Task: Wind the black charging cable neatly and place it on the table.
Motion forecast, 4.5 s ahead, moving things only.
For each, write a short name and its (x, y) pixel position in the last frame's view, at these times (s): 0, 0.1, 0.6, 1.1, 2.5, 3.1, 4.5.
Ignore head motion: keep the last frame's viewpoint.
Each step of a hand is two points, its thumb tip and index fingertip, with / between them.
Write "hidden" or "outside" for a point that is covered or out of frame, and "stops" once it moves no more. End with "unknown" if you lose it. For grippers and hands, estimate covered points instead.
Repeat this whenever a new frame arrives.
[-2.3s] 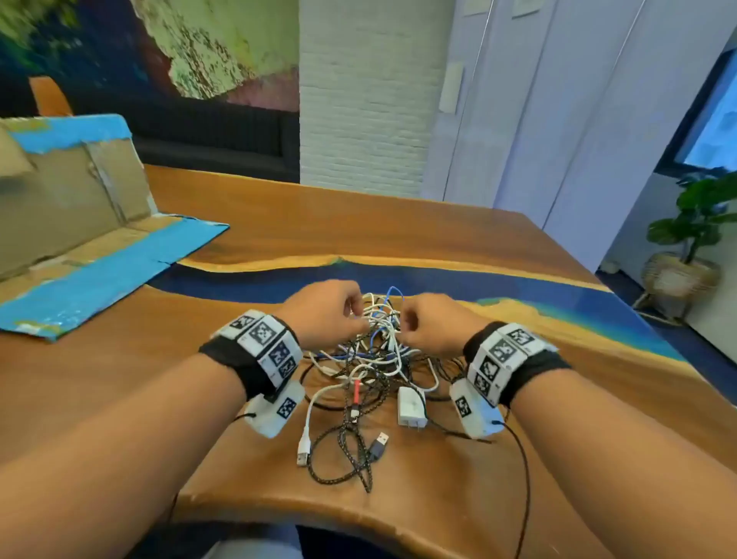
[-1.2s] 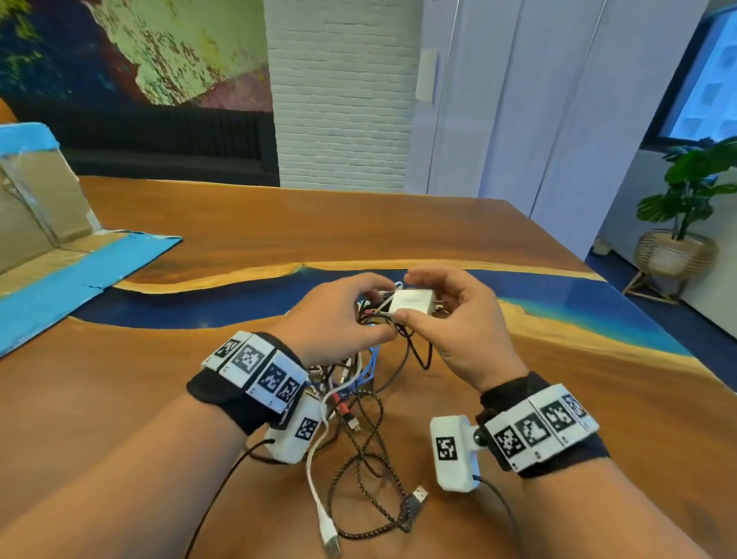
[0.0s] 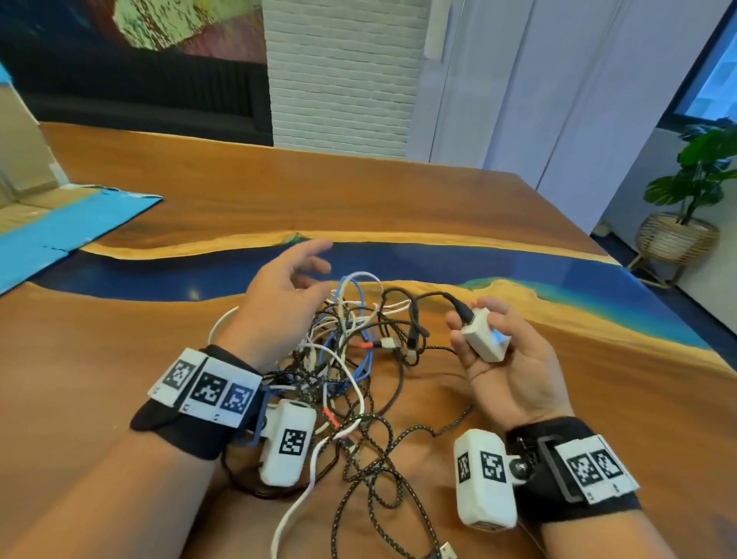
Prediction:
black charging cable with white plug: (470, 323) (460, 324) (464, 302) (415, 358) (470, 342) (451, 355) (438, 360)
left hand: (326, 281)/(336, 243) (348, 288)/(365, 237) (329, 256)/(343, 272) (346, 262)/(360, 276) (283, 229)/(336, 288) (356, 285)/(368, 303) (420, 295)/(399, 321)
right hand: (484, 317)/(478, 304) (475, 319)/(467, 309) (482, 309)/(480, 291) (411, 374)/(395, 358) (509, 289)/(500, 277) (475, 330)/(459, 307) (490, 293)/(465, 297)

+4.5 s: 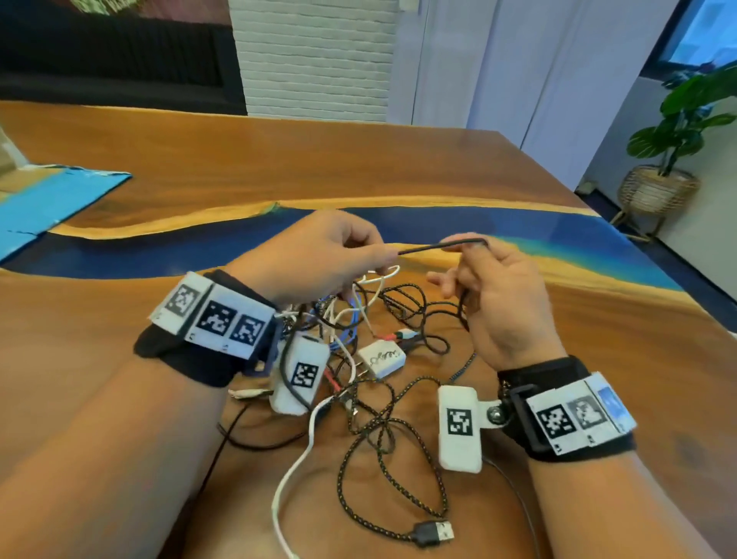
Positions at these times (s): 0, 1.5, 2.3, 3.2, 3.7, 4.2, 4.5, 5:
black charging cable with white plug: (417, 311) (402, 312) (434, 294) (448, 300) (459, 303) (452, 294) (455, 294) (406, 282)
left hand: (395, 248)/(376, 276) (411, 263)/(407, 295) (369, 288)/(390, 263) (275, 225)/(300, 187) (362, 231)/(370, 256) (429, 197)/(397, 160) (441, 312)/(452, 298) (357, 208)/(355, 250)
right hand: (465, 243)/(440, 248) (404, 269)/(389, 251) (542, 207)/(506, 223) (558, 217)/(540, 204) (582, 213)/(564, 203) (520, 216)/(496, 247) (537, 209)/(524, 237) (533, 233)/(541, 223)

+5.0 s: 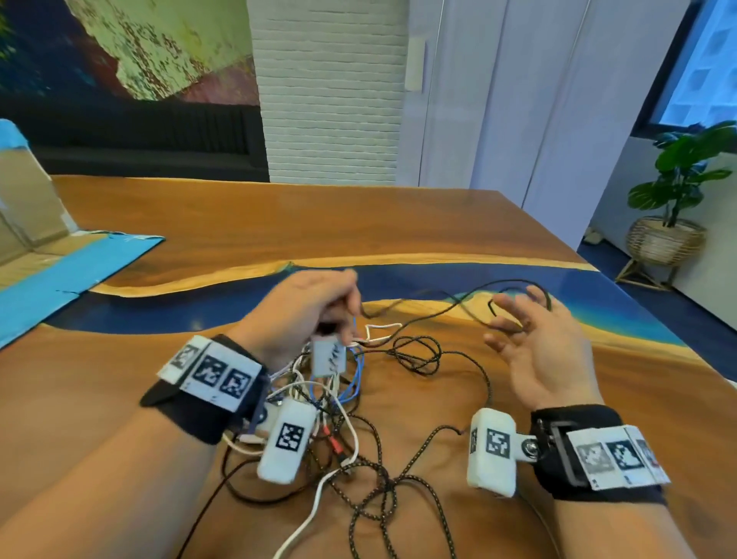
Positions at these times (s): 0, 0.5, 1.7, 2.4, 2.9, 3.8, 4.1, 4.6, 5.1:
black charging cable with white plug: (403, 340) (339, 352) (352, 342) (358, 364) (346, 363) (354, 372) (349, 350) (328, 332) (333, 344)
left hand: (357, 276)/(355, 313) (373, 288)/(371, 327) (344, 293)/(376, 296) (360, 316)/(357, 347) (357, 331)/(379, 333) (382, 342)/(391, 366) (346, 302)/(354, 320) (307, 276)/(320, 280) (324, 291)/(341, 303)
right hand: (519, 295)/(526, 285) (398, 334)/(385, 300) (400, 339)/(384, 335) (400, 332)/(392, 353) (368, 369)/(358, 388) (397, 340)/(392, 367) (424, 322)/(411, 326) (413, 332)/(426, 359) (410, 345)/(405, 314)

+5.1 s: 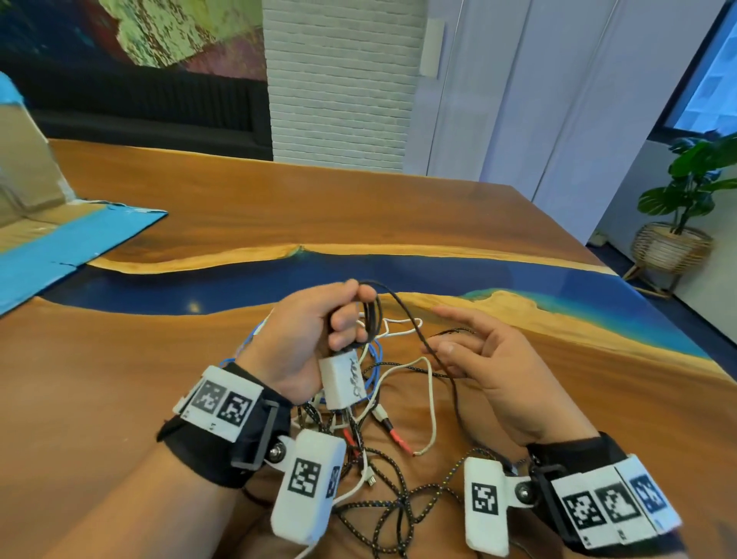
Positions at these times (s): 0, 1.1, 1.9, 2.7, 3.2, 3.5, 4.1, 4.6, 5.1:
black charging cable with white plug: (359, 340) (387, 364) (382, 370) (384, 362) (372, 348) (393, 361) (384, 349) (382, 340) (380, 335)
left hand: (351, 281)/(370, 296) (389, 308)/(392, 337) (391, 321)/(381, 349) (386, 311)/(387, 344) (362, 288)/(365, 317) (383, 296)/(390, 327) (385, 300)/(394, 334) (376, 294)/(389, 324) (369, 283)/(385, 317)
right hand: (440, 345)/(435, 311) (403, 342)/(391, 342) (396, 352)/(416, 327) (450, 336)/(437, 309) (446, 338)/(436, 325) (399, 359)/(395, 360) (403, 340)/(386, 357) (422, 338)/(416, 309) (406, 359)/(403, 359)

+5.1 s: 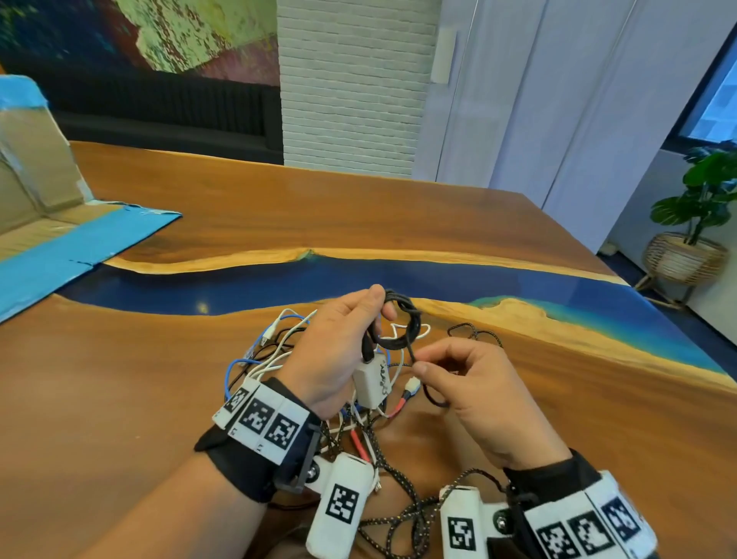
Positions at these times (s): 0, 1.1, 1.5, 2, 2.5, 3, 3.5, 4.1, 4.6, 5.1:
black charging cable with white plug: (389, 340) (407, 351) (410, 346) (423, 356) (428, 354) (426, 345) (441, 344) (436, 360) (417, 377) (415, 374)
left hand: (379, 288)/(395, 323) (391, 307)/(407, 328) (395, 309)/(412, 327) (399, 311)/(414, 334) (404, 313)/(401, 343) (386, 319)/(396, 319) (408, 347)/(442, 341) (423, 344)/(415, 327) (415, 336)/(427, 324) (411, 337)/(424, 321)
right hand: (415, 365)/(412, 364) (426, 344)/(403, 338) (430, 345)/(420, 315) (424, 348)/(437, 295) (436, 340)/(427, 317) (445, 334)/(438, 310) (457, 333)/(446, 312) (437, 344)/(421, 332) (423, 358)/(407, 330) (422, 355)/(406, 330)

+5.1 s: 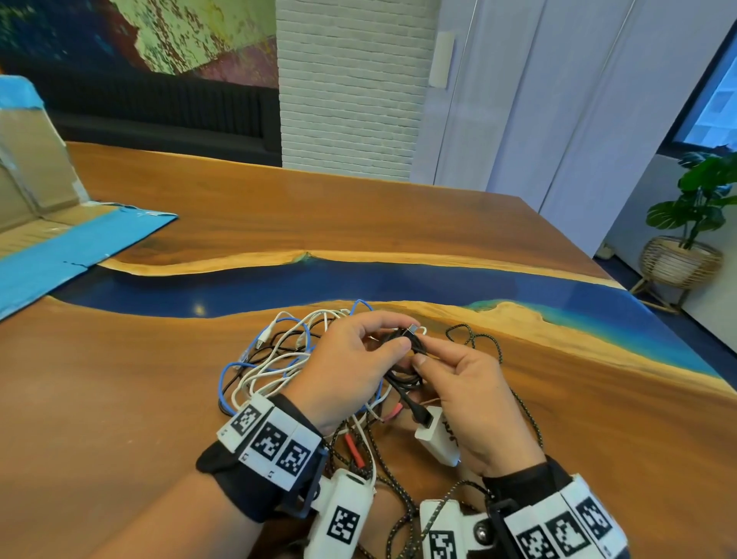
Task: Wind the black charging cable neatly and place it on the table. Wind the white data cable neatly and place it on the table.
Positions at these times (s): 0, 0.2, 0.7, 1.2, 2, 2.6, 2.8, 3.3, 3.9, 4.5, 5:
black charging cable with white plug: (410, 378) (409, 372) (435, 354) (633, 366) (623, 398) stops
white data cable with red ends: (380, 413) (380, 413) (380, 413) (380, 413) (380, 413) (380, 413) (347, 369) (378, 313) (364, 330) (327, 320) (322, 272)
tangled bunch of assorted cables: (350, 421) (350, 421) (350, 421) (350, 421) (350, 421) (350, 421) (309, 401) (337, 398) stops
left hand: (407, 340)/(419, 325) (387, 312)/(390, 306) (378, 302)/(380, 302) (380, 326)/(393, 337) (383, 318)/(393, 324) (351, 292)/(360, 308) (371, 312)/(373, 314) (384, 311)/(386, 324) (290, 259)/(327, 267) (349, 272)/(362, 319) (327, 260)/(340, 278)
right hand: (417, 359)/(402, 334) (417, 358)/(404, 339) (445, 342)/(431, 321) (644, 361)/(634, 353) (615, 353)/(609, 348) (373, 397)/(343, 378) (381, 370)/(376, 367) (466, 292)/(454, 252) (500, 341)/(480, 298) (415, 329)/(404, 297) (421, 292)/(406, 326)

